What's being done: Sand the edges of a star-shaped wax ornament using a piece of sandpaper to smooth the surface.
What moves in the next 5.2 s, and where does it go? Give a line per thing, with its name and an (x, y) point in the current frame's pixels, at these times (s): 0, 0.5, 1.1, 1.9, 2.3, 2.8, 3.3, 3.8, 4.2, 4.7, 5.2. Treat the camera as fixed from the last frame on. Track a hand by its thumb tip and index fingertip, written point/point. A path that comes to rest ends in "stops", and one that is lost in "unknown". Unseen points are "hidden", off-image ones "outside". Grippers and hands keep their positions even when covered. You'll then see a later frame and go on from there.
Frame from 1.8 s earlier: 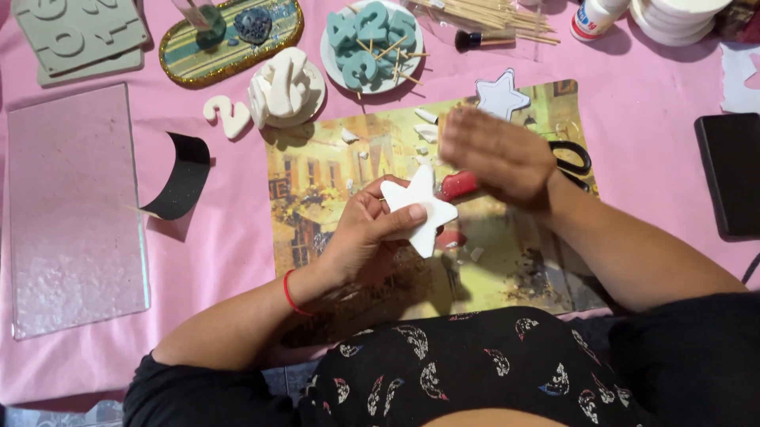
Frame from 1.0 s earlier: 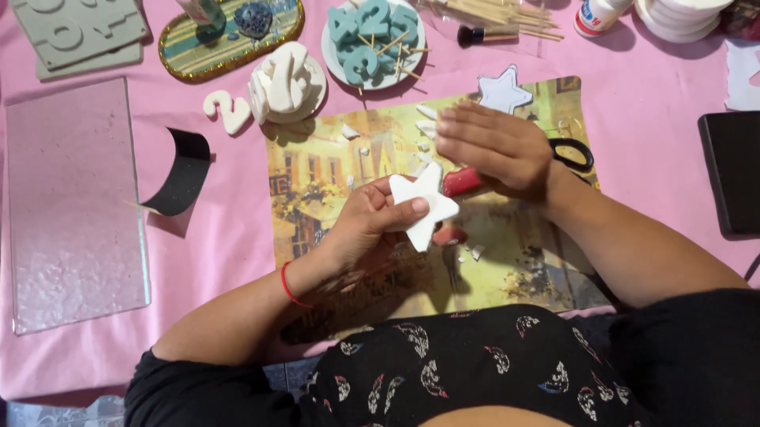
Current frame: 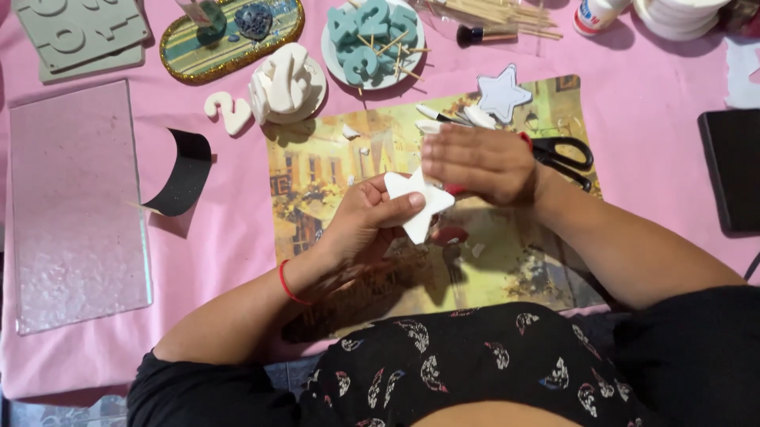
white wax star ornament: (418, 202) (418, 199) (420, 200) (420, 200) (419, 202) (416, 190) (423, 202) (405, 188) stops
small folded piece of black sandpaper: hidden hidden hidden hidden hidden hidden hidden (442, 157) (456, 136) (440, 158) hidden
left hand: (421, 197)/(418, 186) (420, 194)/(417, 182) (421, 199)/(417, 187) (422, 197)/(419, 186) (421, 196)/(418, 184) (425, 194)/(411, 181) (434, 207)/(413, 188) (421, 191)/(413, 176) (414, 189)/(406, 172) (412, 183)/(413, 186) (410, 181)/(408, 184)
right hand: (446, 193)/(425, 171) (452, 191)/(423, 177) (445, 172)/(440, 145) (459, 148)/(434, 134) (453, 197)/(424, 172) (454, 166)/(427, 157) (454, 148)/(434, 124) (459, 163)/(445, 157) (468, 133)/(451, 131) (453, 158)/(431, 149) (443, 172)/(421, 165)

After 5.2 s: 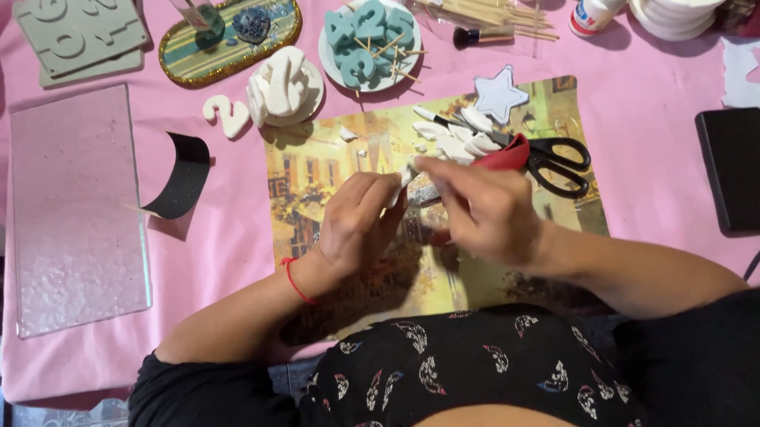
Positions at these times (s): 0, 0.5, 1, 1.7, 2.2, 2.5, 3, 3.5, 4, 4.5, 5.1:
white wax star ornament: (401, 186) (415, 211) (422, 217) (395, 190) (391, 189) (392, 187) (389, 186) (391, 183) (398, 179) (419, 198) (418, 194)
small folded piece of black sandpaper: hidden hidden hidden hidden (413, 166) hidden hidden hidden (443, 146) hidden hidden
left hand: (405, 182)/(403, 184) (424, 212)/(416, 197) (422, 207)/(414, 198) (410, 186)/(391, 180) (403, 183)/(382, 180) (400, 180)/(380, 177) (398, 180)/(375, 180) (392, 179)/(369, 178) (400, 178)/(386, 164) (419, 201)/(414, 192) (419, 198)/(413, 188)
right hand: (437, 172)/(415, 165) (458, 170)/(433, 167) (443, 185)/(427, 168) (440, 179)/(432, 150) (421, 198)/(412, 160) (429, 181)/(420, 150) (443, 187)/(412, 164) (462, 134)/(437, 121) (444, 141)/(423, 141) (464, 139)/(433, 151) (442, 162)/(432, 156)

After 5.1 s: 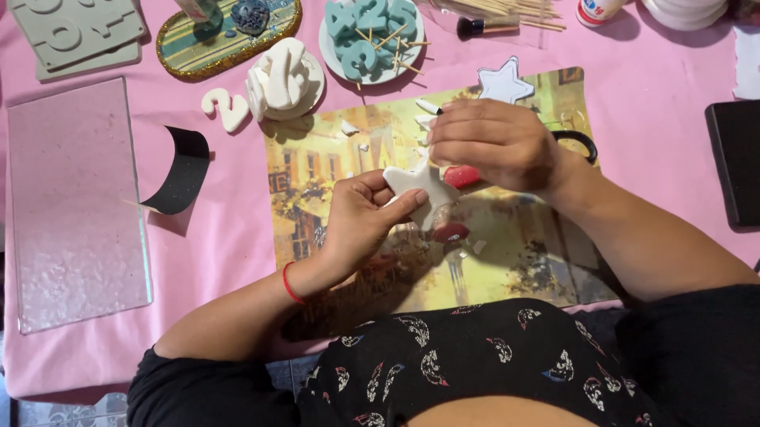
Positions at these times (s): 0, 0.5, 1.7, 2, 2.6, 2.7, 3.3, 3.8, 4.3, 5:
white wax star ornament: (420, 191) (416, 187) (409, 189) (413, 189) (417, 195) (426, 204) (423, 197) (385, 161) (390, 154) (410, 179)
small folded piece of black sandpaper: hidden hidden hidden hidden (442, 175) (442, 168) (439, 139) (437, 118) (442, 111) (427, 150)
left hand: (422, 195)/(416, 184) (419, 195)/(411, 180) (411, 198)/(411, 181) (414, 201)/(414, 185) (422, 193)/(412, 182) (421, 193)/(414, 189) (423, 192)/(415, 183) (395, 157)/(383, 151) (389, 159)/(374, 143) (414, 182)/(401, 156)
right hand: (446, 158)/(436, 152) (458, 146)/(430, 142) (444, 155)/(432, 143) (445, 160)/(436, 142) (462, 167)/(430, 162) (443, 168)/(433, 152) (448, 175)/(426, 146) (446, 116)/(432, 110) (451, 111)/(441, 111) (454, 154)/(429, 151)

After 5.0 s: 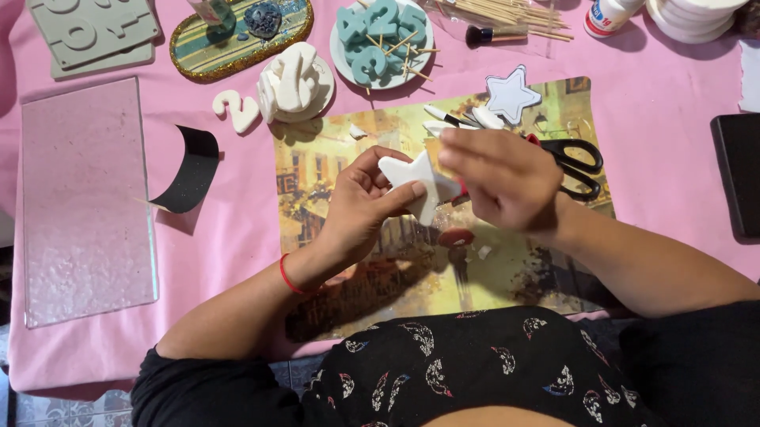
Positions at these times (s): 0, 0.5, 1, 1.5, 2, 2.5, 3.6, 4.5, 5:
white wax star ornament: (419, 184) (429, 200) (401, 166) (389, 147) (387, 150) (392, 156) (384, 167) (384, 164) (377, 155)
small folded piece of black sandpaper: (438, 157) (460, 125) (481, 94) (468, 127) (452, 138) hidden hidden (421, 165) hidden
left hand: (424, 187)/(411, 162) (428, 194)/(423, 173) (404, 181)/(394, 153) (395, 160)/(381, 136) (400, 159)/(387, 143) (400, 165)/(383, 151) (399, 162)/(379, 153) (397, 162)/(376, 151) (387, 152)/(368, 145)
right hand: (464, 160)/(440, 158) (449, 171)/(447, 156) (490, 95)/(479, 83) (478, 104)/(466, 106) (450, 132)/(463, 125) (457, 137)/(439, 142) (449, 188)/(420, 172) (444, 174)/(416, 156) (459, 150)/(434, 137)

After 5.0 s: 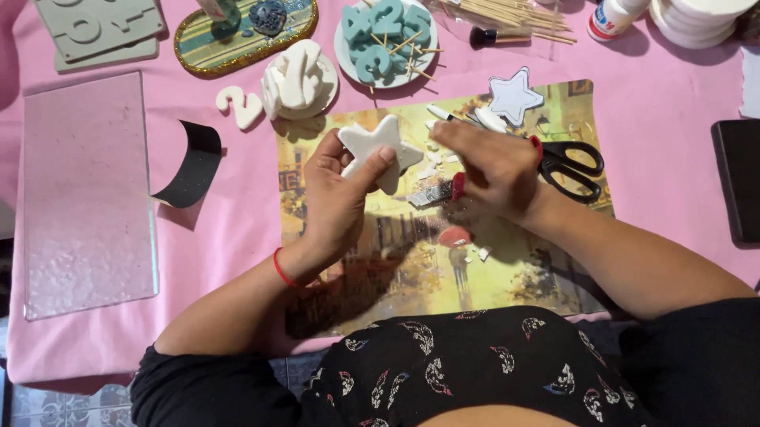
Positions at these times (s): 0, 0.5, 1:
right hand: (460, 146)/(435, 132) (438, 199)/(417, 161) (458, 154)/(433, 129)

